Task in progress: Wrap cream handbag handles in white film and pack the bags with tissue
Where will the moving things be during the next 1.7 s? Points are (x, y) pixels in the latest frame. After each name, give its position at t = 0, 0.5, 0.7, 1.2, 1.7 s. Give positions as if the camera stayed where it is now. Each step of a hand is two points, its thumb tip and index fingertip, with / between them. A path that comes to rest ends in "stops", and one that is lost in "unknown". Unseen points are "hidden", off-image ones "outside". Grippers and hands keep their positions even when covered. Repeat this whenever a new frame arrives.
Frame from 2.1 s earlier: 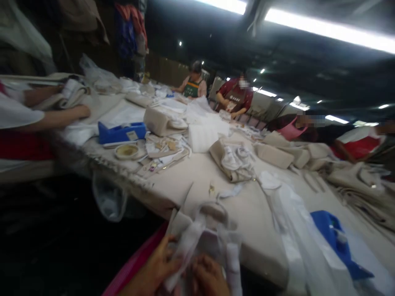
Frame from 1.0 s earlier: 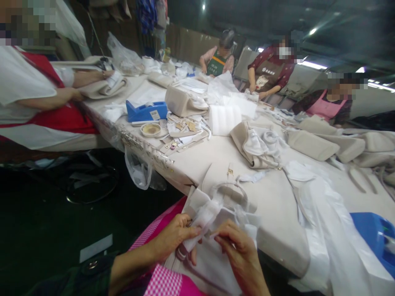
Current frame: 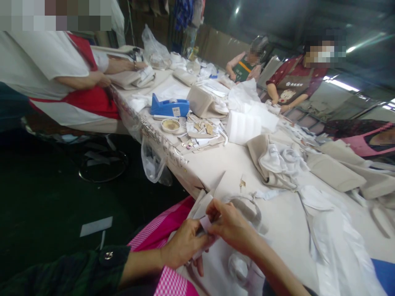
right hand: (216, 228)/(209, 220) (209, 222)/(205, 222) (208, 220)/(209, 224) (202, 227)/(203, 233) (216, 244)/(204, 231)

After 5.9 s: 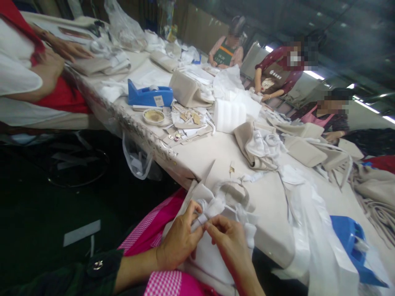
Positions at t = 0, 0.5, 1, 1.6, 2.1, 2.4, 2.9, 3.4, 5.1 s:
cream handbag with film-wrapped straps: (216, 234) (216, 232) (215, 231) (218, 232) (223, 224) (225, 220) (223, 232) (225, 226) (239, 195)

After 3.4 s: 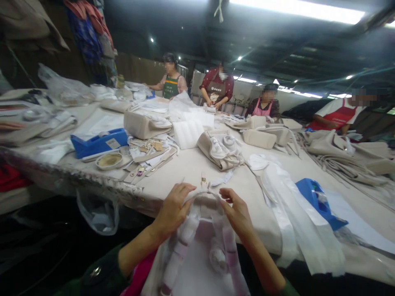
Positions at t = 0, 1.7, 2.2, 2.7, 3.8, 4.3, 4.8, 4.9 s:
cream handbag with film-wrapped straps: (201, 245) (219, 213) stops
brown and white hang tag on a string: hidden (155, 146) (157, 146) (160, 112) (254, 146) (254, 156) (251, 143) (246, 142)
left hand: (192, 198)/(199, 189) (163, 150)/(160, 147) (163, 145)/(161, 146) (159, 107)/(159, 111) (226, 188)/(230, 187) (212, 163)/(214, 164) (186, 149)/(195, 145) (206, 154)/(212, 148)

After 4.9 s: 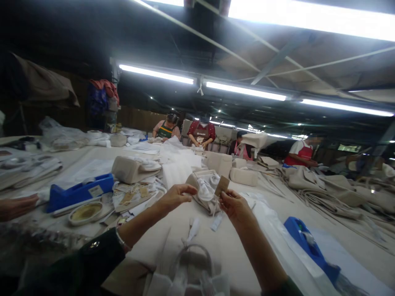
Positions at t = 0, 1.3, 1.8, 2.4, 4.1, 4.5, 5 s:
brown and white hang tag on a string: (222, 187) (235, 195) (239, 195) (231, 198) (194, 239) (188, 234) (193, 223)
left hand: (190, 199)/(196, 192) (204, 206)/(202, 205) (202, 202)/(199, 202) (209, 213)/(217, 211) (203, 224)/(202, 228) (201, 213)/(198, 222) (199, 200)/(197, 208)
right hand: (221, 192)/(224, 193) (230, 197)/(230, 197) (233, 195)/(234, 196) (228, 201)/(227, 203) unknown

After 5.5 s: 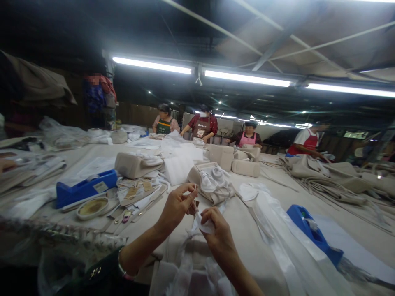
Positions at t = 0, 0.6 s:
right hand: (204, 228)/(205, 226) (204, 219)/(208, 214)

